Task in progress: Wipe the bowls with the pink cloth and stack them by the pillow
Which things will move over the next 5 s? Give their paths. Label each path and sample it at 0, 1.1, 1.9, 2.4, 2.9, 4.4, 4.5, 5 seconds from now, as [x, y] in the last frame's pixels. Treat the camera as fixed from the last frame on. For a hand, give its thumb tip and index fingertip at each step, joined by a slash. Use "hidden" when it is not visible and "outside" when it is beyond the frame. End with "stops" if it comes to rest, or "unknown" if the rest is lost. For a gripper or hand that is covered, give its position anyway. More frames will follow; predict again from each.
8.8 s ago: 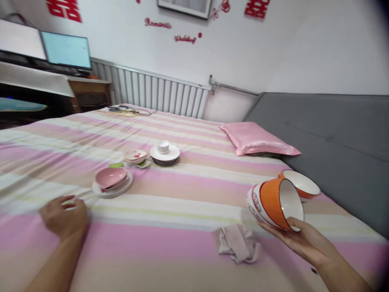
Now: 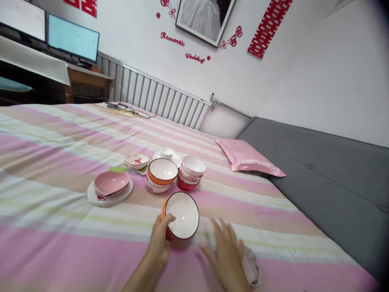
orange bowl with white inside: [181, 216] [171, 214] [171, 213] [184, 213] [173, 215] [172, 214] [172, 215] [183, 216]
pink cloth: [250, 265] [188, 209] [186, 218] [207, 204] [209, 203] [190, 227] [193, 214] [183, 223]
left hand: [176, 215]/[171, 217] [176, 224]/[169, 202] [165, 223]/[159, 200] [179, 211]/[175, 198] [164, 209]/[166, 206] [168, 206]/[164, 199] [170, 207]/[165, 199] [178, 215]/[176, 206]
right hand: [202, 246]/[209, 224] [190, 214]/[187, 193] [180, 209]/[177, 208] [196, 203]/[195, 203] [204, 202]/[207, 194] [192, 231]/[187, 227] [191, 216]/[190, 214] [175, 227]/[175, 222]

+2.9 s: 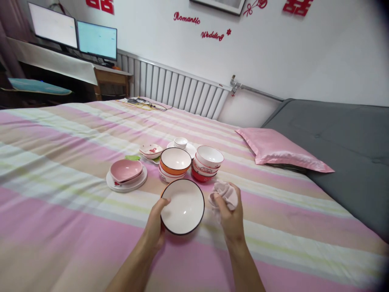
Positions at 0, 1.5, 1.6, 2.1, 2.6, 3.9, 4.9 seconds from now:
orange bowl with white inside: [182, 207] [180, 206] [180, 206] [192, 210] [187, 212] [180, 209] [183, 205]
pink cloth: [222, 197] [200, 222] [204, 208] [189, 218] [194, 224] [195, 239] [177, 238]
left hand: [171, 200]/[174, 197] [174, 198]/[172, 189] [176, 198]/[173, 190] [184, 209]/[184, 198] [183, 208]/[182, 197] [174, 198]/[172, 195] [170, 192]/[180, 196]
right hand: [217, 195]/[221, 186] [201, 227]/[195, 222] [201, 210]/[200, 208] [181, 221]/[181, 216] [196, 226]/[188, 222] [197, 243]/[188, 243] [183, 244]/[172, 238]

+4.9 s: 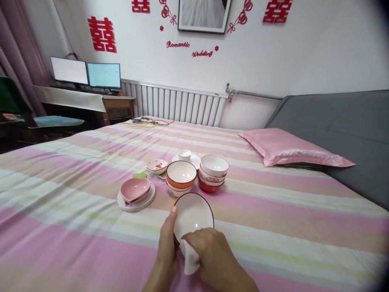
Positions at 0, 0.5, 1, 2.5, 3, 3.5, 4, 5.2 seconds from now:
orange bowl with white inside: [193, 219] [206, 227] [197, 219] [191, 210] [202, 211] [199, 225] [191, 223] [204, 242]
pink cloth: [190, 255] [245, 231] [228, 211] hidden [195, 231] [223, 212] [193, 228] [208, 224]
left hand: [179, 206]/[189, 210] [178, 209]/[186, 217] [198, 238]/[190, 207] [173, 212]/[182, 197] [199, 220]/[203, 225] [181, 212]/[188, 208] [178, 213]/[185, 206] [196, 221]/[204, 238]
right hand: [198, 262]/[186, 256] [229, 225]/[224, 216] [222, 199]/[216, 198] unknown

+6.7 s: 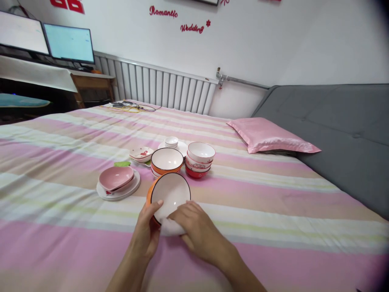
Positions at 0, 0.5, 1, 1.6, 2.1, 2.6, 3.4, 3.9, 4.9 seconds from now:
orange bowl with white inside: [169, 199] [184, 212] [181, 211] [142, 207] [75, 199] hidden outside outside outside
pink cloth: [172, 227] [192, 193] [188, 212] [219, 197] [181, 231] hidden outside [263, 268] outside
left hand: [166, 200]/[163, 197] [177, 202]/[179, 197] [185, 214]/[178, 203] unknown
right hand: [183, 229]/[169, 224] [205, 202]/[196, 202] [191, 206]/[181, 198] [221, 194]/[217, 184] [186, 243]/[175, 231] unknown

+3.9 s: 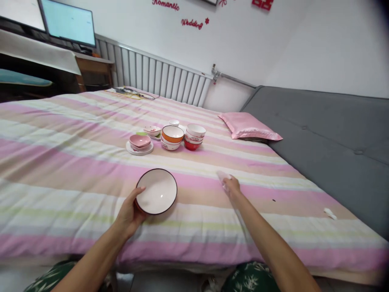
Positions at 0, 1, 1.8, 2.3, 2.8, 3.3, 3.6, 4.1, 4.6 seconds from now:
orange bowl with white inside: [156, 192] [168, 190] [174, 189] [174, 189] [172, 189] [171, 189] [170, 189] [174, 191] hidden
pink cloth: [223, 178] [204, 175] [215, 181] [205, 187] [205, 189] [214, 169] [212, 164] [192, 180] [164, 213]
left hand: [149, 189]/[149, 184] [171, 195]/[162, 187] [177, 195]/[168, 185] [177, 195]/[167, 186] [175, 196]/[167, 186] [173, 195]/[165, 185] [171, 195]/[164, 186] [174, 204]/[166, 185] [170, 199]/[167, 186]
right hand: [221, 174]/[223, 172] [213, 167]/[208, 163] [224, 166]/[220, 163] [207, 182]/[207, 171] [211, 171]/[210, 179] [218, 140]/[219, 141] [221, 136]/[222, 136] [193, 156]/[190, 168] [172, 214]/[157, 197]

